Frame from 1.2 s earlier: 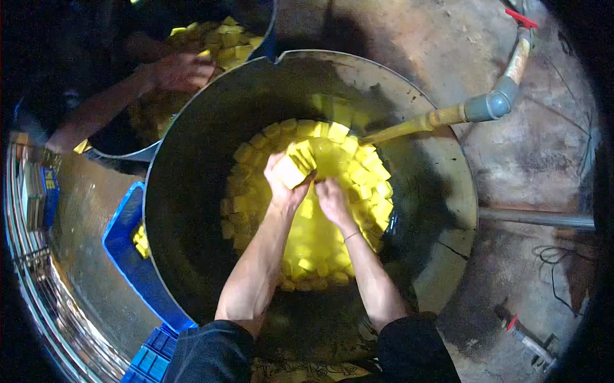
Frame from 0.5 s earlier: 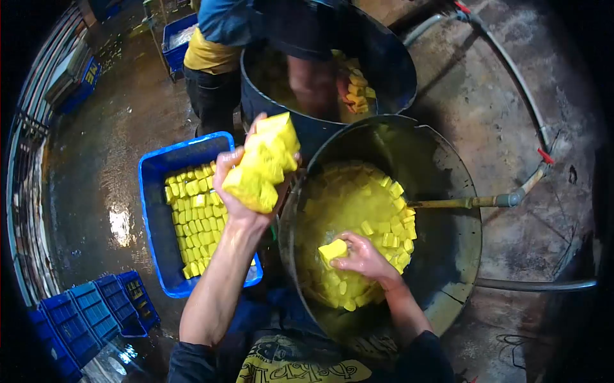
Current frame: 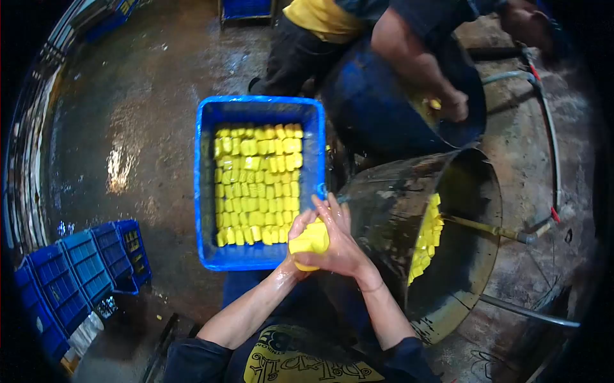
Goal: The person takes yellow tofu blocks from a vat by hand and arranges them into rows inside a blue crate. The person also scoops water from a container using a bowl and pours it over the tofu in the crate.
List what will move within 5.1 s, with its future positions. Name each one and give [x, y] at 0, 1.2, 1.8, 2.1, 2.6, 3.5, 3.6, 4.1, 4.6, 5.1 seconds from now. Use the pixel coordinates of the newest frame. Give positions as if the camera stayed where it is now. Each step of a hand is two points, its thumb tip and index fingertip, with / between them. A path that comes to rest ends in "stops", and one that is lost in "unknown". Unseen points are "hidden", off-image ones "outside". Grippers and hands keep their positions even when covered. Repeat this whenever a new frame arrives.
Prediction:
stack of yellow tofu blocks: hidden hidden hidden hidden [401, 228] [438, 210] [461, 200] [482, 163] [316, 244] [228, 224]
left hand: [303, 209]/[326, 205] [482, 208]/[489, 201] [362, 252]/[359, 249] [390, 237]/[390, 234] [400, 230]/[403, 227] [438, 199]/[444, 201] [459, 189]/[465, 191] [482, 149]/[490, 144] [304, 220]/[319, 211] [207, 214]/[217, 213]
right hand: [297, 262]/[317, 201] [459, 266]/[463, 251] [380, 254]/[377, 254] [420, 233]/[418, 231] [410, 211]/[410, 210] [426, 226]/[422, 225] [403, 236]/[409, 233] [425, 243]/[421, 233] [309, 257]/[329, 209] [224, 214]/[240, 206]

